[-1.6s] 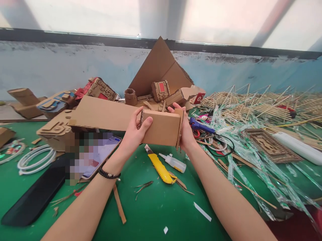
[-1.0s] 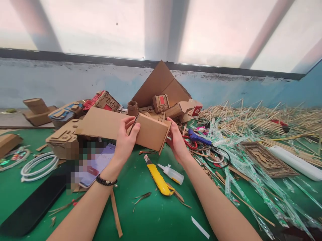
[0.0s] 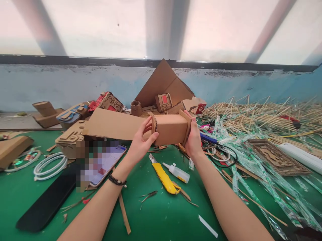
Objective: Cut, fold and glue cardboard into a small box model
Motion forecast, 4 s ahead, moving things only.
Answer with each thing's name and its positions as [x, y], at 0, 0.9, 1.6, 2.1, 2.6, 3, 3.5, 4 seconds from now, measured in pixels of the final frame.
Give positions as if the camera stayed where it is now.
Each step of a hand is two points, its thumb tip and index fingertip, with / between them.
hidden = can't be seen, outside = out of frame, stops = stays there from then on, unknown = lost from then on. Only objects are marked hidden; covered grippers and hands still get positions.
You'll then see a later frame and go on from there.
small cardboard box model: [170, 129] [153, 114] [151, 115] [152, 114] [152, 116] stops
left hand: [159, 132]/[151, 116] [153, 130]/[137, 117] [149, 125]/[136, 120] [145, 122]/[137, 120] [146, 123]/[137, 121] stops
right hand: [195, 117]/[185, 110] [174, 123]/[175, 127] [167, 127]/[170, 130] [165, 129]/[169, 132] [168, 128]/[172, 128] [174, 126]/[177, 112] [181, 121]/[184, 119] [181, 123]/[185, 120]

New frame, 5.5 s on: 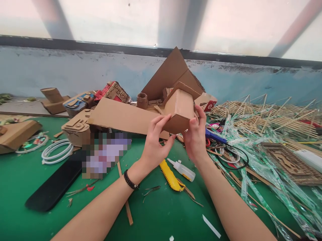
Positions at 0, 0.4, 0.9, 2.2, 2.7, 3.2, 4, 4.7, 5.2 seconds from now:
small cardboard box model: [180, 109] [190, 110] [181, 123] [172, 144] [175, 148] [171, 151] [185, 129] stops
left hand: [175, 136]/[172, 116] [165, 124]/[157, 118] [132, 107]/[146, 102] [148, 115]/[159, 112] [149, 115]/[166, 124] [147, 117]/[163, 127] [159, 121]/[168, 117] [185, 145]/[168, 114] [186, 150]/[166, 113]
right hand: [192, 119]/[197, 106] [213, 112]/[199, 109] [193, 117]/[184, 121] [186, 118]/[175, 124] [184, 119]/[176, 129] [182, 121]/[174, 130] unknown

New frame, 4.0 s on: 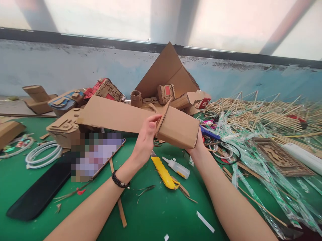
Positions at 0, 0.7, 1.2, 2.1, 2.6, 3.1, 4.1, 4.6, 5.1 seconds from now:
small cardboard box model: [178, 127] [180, 126] [179, 126] [173, 123] [172, 123] [172, 124] [157, 111] [150, 105] [161, 116]
left hand: [151, 120]/[161, 116] [179, 143]/[162, 112] [180, 148]/[158, 111] [174, 141]/[152, 109] [173, 141]/[151, 108] [173, 140]/[149, 108] unknown

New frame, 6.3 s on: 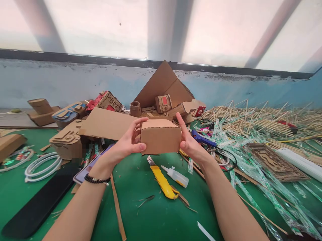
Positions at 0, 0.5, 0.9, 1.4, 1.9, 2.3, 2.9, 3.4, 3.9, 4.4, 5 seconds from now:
small cardboard box model: [160, 137] [160, 135] [159, 129] [158, 122] [168, 133] [163, 145] [162, 153] [160, 152] [164, 155] [164, 157] [160, 160]
left hand: [148, 144]/[148, 120] [148, 144]/[148, 118] [150, 137]/[139, 118] [149, 129]/[142, 117] [146, 126]/[147, 127] [143, 127]/[146, 129] [140, 127]/[154, 122] [141, 125]/[153, 121] [138, 123]/[156, 130] [142, 126]/[157, 140] [132, 120]/[150, 140]
right hand: [183, 142]/[177, 113] [175, 141]/[174, 114] unknown

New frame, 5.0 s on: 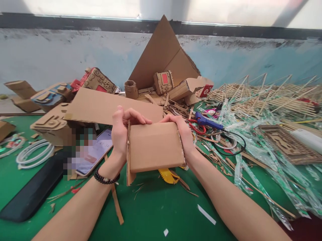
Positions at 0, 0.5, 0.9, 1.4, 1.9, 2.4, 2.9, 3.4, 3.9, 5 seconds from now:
small cardboard box model: [155, 147] [164, 145] [162, 146] [159, 145] [164, 131] [162, 134] [162, 134] [164, 131] [161, 126] [137, 144]
left hand: [117, 98]/[143, 124] [124, 98]/[149, 122] [116, 101]/[148, 126] [117, 101]/[144, 127] [128, 102]/[147, 104] [132, 107]/[151, 98] [131, 105]/[150, 96] [135, 104]/[146, 103] [126, 99]/[154, 103] [120, 97]/[156, 105]
right hand: [170, 114]/[161, 128] [171, 110]/[165, 124] [171, 112]/[165, 126] [169, 113]/[164, 126] [181, 105]/[171, 115] [183, 107]/[171, 119] [183, 107]/[171, 117] [183, 104]/[172, 114] [190, 125]/[170, 123] [160, 170]/[134, 157]

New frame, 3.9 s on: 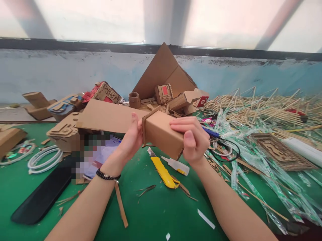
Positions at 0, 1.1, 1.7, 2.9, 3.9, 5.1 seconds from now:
small cardboard box model: [164, 133] [144, 149] [143, 137] [158, 143] [171, 124] [159, 124]
left hand: [134, 111]/[157, 113] [130, 109]/[159, 115] [105, 106]/[131, 99] [136, 116]/[152, 117] [173, 148]/[158, 109] [162, 145]/[157, 109]
right hand: [188, 133]/[171, 131] [164, 171]/[143, 159] [166, 126]/[157, 121] [181, 122]/[162, 130] [188, 118]/[180, 119] [174, 119]/[166, 122]

